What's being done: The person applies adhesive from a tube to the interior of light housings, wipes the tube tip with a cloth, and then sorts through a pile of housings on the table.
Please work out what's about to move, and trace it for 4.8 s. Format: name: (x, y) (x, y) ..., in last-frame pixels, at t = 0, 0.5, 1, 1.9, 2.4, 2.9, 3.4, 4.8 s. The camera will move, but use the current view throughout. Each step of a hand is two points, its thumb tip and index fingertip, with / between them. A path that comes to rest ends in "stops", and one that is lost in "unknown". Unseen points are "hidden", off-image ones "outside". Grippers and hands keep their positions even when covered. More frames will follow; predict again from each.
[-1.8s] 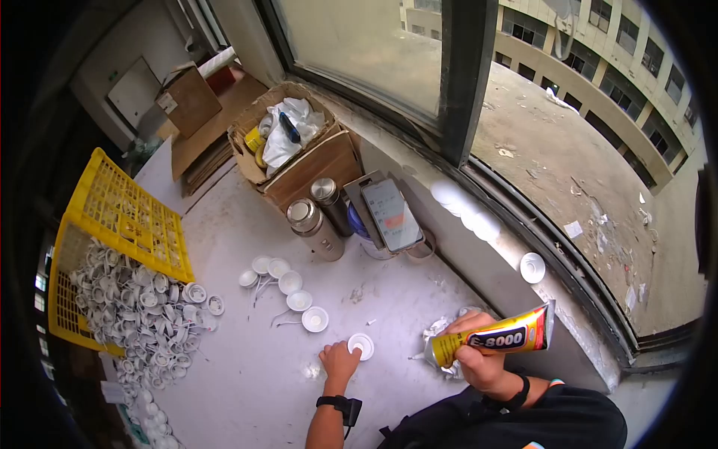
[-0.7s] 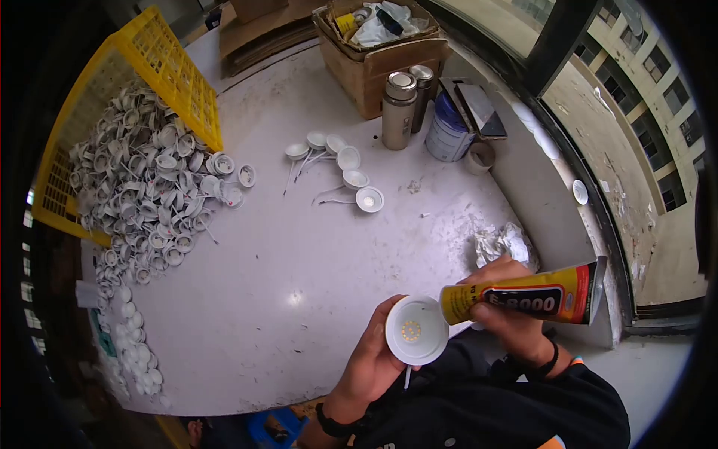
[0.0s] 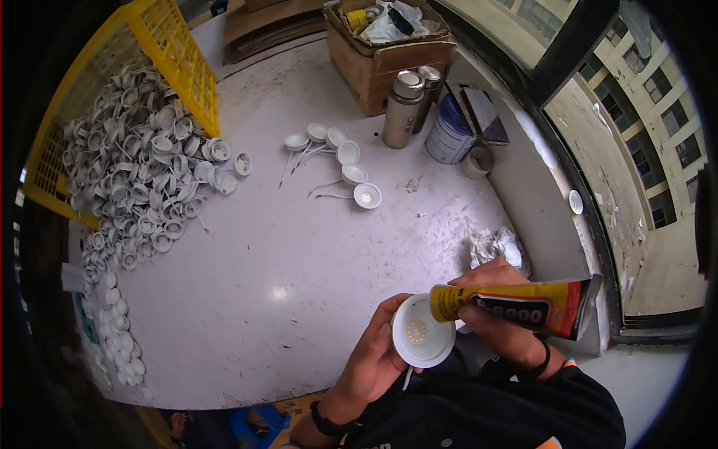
yellow E-8000 adhesive tube: (512, 305) (513, 319) (511, 332) (492, 251) (501, 214) (530, 221) (532, 254) (507, 309)
white LED light housing: (423, 330) (418, 329) (405, 322) (239, 306) stops
white LED light housing: (367, 195) (367, 195) (367, 195) (367, 195) (367, 195) (382, 227) (379, 282) (423, 319)
left hand: (384, 323)/(410, 298) (382, 323)/(406, 297) (367, 319)/(389, 291) (225, 301)/(238, 304) (338, 209)/(331, 202) (373, 227)/(362, 220) (367, 280)/(382, 280) (384, 312)/(418, 289)
right hand: (462, 312)/(462, 288) (461, 313)/(464, 292) (454, 351)/(450, 333) (458, 265)/(457, 253) (475, 221)/(466, 219) (511, 221)/(503, 218) (504, 264)/(496, 251) (455, 308)/(460, 285)

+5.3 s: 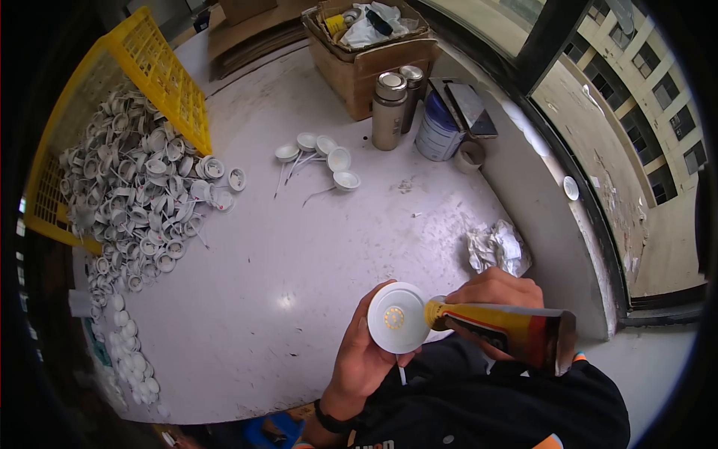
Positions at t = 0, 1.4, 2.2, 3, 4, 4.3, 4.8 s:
yellow E-8000 adhesive tube: (498, 327) (486, 231) (491, 207) (492, 285) (486, 300) (492, 320) (463, 293)
white LED light housing: (399, 318) (227, 321) (220, 321) stops
white LED light housing: (347, 180) (347, 180) (361, 225) (404, 308) (402, 313) (391, 311) (396, 310)
left hand: (358, 315)/(392, 287) (216, 316)/(214, 328) (360, 223)/(350, 226) (365, 299)/(398, 284) (366, 309)/(397, 287) (350, 310)/(381, 286) (354, 306)/(390, 285)
right hand: (457, 323)/(461, 306) (453, 245)/(456, 233) (462, 216)/(464, 209) (441, 296)/(440, 271) (435, 298)/(437, 274) (447, 312)/(453, 296) (410, 301)/(408, 280)

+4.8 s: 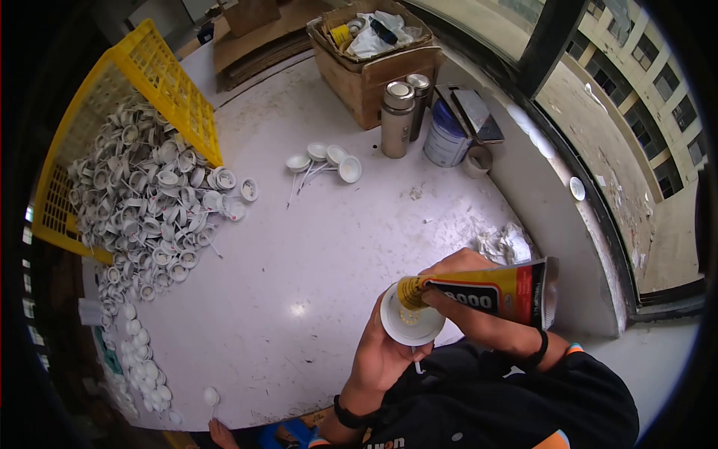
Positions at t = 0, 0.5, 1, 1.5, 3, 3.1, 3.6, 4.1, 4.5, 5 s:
yellow E-8000 adhesive tube: (477, 294) (495, 255) (481, 208) (485, 195) (495, 304) (493, 303) (488, 303) (494, 307) (501, 327) (474, 302)
white LED light housing: (412, 313) (272, 313) (236, 321) stops
white LED light housing: (350, 169) (350, 169) (350, 169) (348, 163) (414, 327) (415, 326) (417, 326) (412, 325) (403, 324) (410, 322)
left hand: (372, 310)/(406, 290) (258, 311)/(273, 308) (264, 255)/(261, 250) (349, 164)/(349, 160) (372, 324)/(399, 299) (369, 325)/(397, 297) (376, 324)/(404, 300) (374, 324)/(399, 297) (365, 327)/(387, 298) (371, 318)/(396, 293)
right hand: (427, 303)/(424, 283) (459, 273)/(460, 258) (455, 217)/(456, 214) (465, 202)/(467, 199) (450, 312)/(444, 291) (448, 313)/(442, 292) (446, 312)/(440, 291) (445, 300)/(443, 283) (459, 333)/(453, 316) (428, 303)/(427, 295)

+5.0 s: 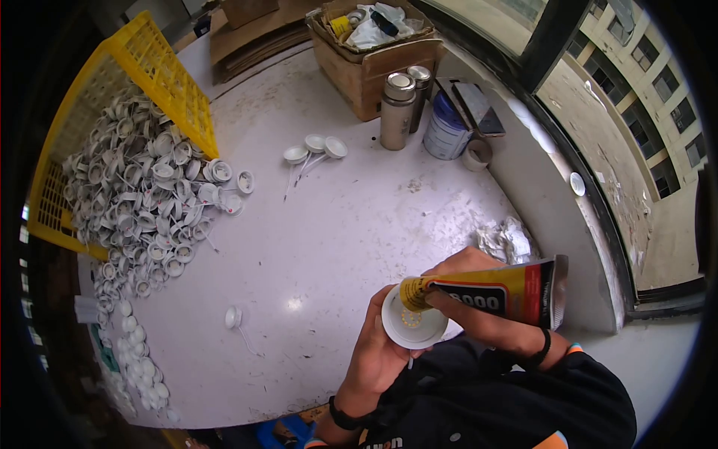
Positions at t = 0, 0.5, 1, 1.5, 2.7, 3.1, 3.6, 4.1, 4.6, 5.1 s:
yellow E-8000 adhesive tube: (482, 294) (497, 263) (471, 220) (459, 186) (490, 260) (496, 261) (495, 266) (479, 287) (472, 294) (475, 316)
white LED light housing: (414, 315) (259, 332) (227, 345) stops
white LED light housing: (295, 154) (295, 154) (295, 154) (295, 154) (371, 307) (383, 324) (390, 314) (402, 319) (404, 322) (388, 318)
left hand: (375, 312)/(400, 286) (243, 337)/(259, 328) (220, 301)/(214, 300) (297, 154)/(285, 164) (354, 315)/(367, 287) (377, 313)/(379, 300) (345, 304)/(383, 280) (359, 317)/(388, 292) (360, 320)/(390, 293) (348, 320)/(374, 293)
right hand: (435, 296)/(434, 288) (461, 283)/(461, 266) (439, 234)/(439, 230) (439, 193)/(442, 193) (449, 277)/(451, 256) (460, 277)/(460, 258) (455, 283)/(454, 264) (433, 300)/(431, 279) (428, 307)/(424, 282) (431, 313)/(434, 294)

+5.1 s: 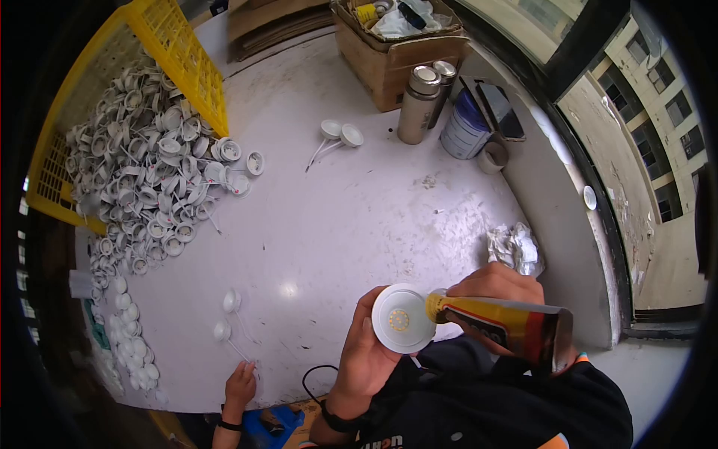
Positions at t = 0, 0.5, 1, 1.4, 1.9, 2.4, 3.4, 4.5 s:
yellow E-8000 adhesive tube: (499, 322) (485, 314) (496, 267) (486, 269) (506, 219) (504, 192) (505, 279) (492, 300)
white LED light housing: (404, 318) (407, 317) (287, 316) (222, 329) (216, 328) stops
white LED light housing: (351, 135) (351, 135) (351, 135) (351, 135) (351, 135) (355, 146) (382, 300) (419, 319)
left hand: (365, 317)/(392, 290) (365, 311)/(396, 291) (255, 322)/(283, 303) (207, 335)/(219, 329) (302, 192)/(303, 191) (351, 148)/(339, 150) (343, 301)/(385, 284) (372, 317)/(411, 296)
right hand: (454, 316)/(461, 297) (430, 329)/(426, 307) (459, 282)/(463, 263) (450, 285)/(452, 269) (481, 228)/(477, 227) (484, 197)/(482, 200) (460, 299)/(460, 273) (443, 310)/(440, 286)

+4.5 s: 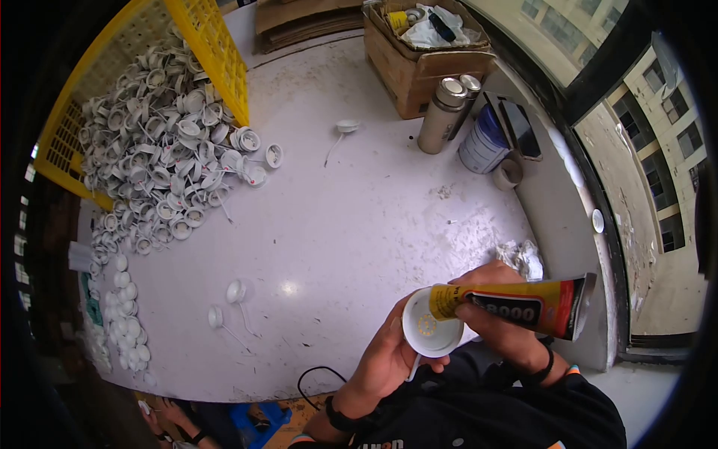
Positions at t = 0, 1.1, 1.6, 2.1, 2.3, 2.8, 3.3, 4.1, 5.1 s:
yellow E-8000 adhesive tube: (509, 305) (495, 306) (512, 276) (497, 265) (504, 246) (509, 200) (514, 205) (515, 299) (524, 321)
white LED light housing: (433, 322) (420, 318) (321, 311) (218, 317) stops
white LED light housing: (347, 126) (347, 126) (347, 126) (347, 126) (347, 126) (347, 126) (371, 194) (423, 315) (425, 324)
left hand: (389, 317)/(427, 299) (379, 315)/(418, 293) (294, 312)/(327, 296) (203, 322)/(216, 317) (196, 308)/(196, 315) (337, 126)/(331, 131) (373, 194)/(368, 199) (385, 306)/(414, 286) (386, 320)/(412, 290)
right hand: (462, 313)/(462, 289) (444, 318)/(445, 298) (477, 291)/(478, 269) (467, 276)/(468, 265) (477, 257)/(473, 252) (492, 204)/(488, 206) (496, 209)/(494, 208) (463, 308)/(465, 280) (478, 312)/(480, 293)

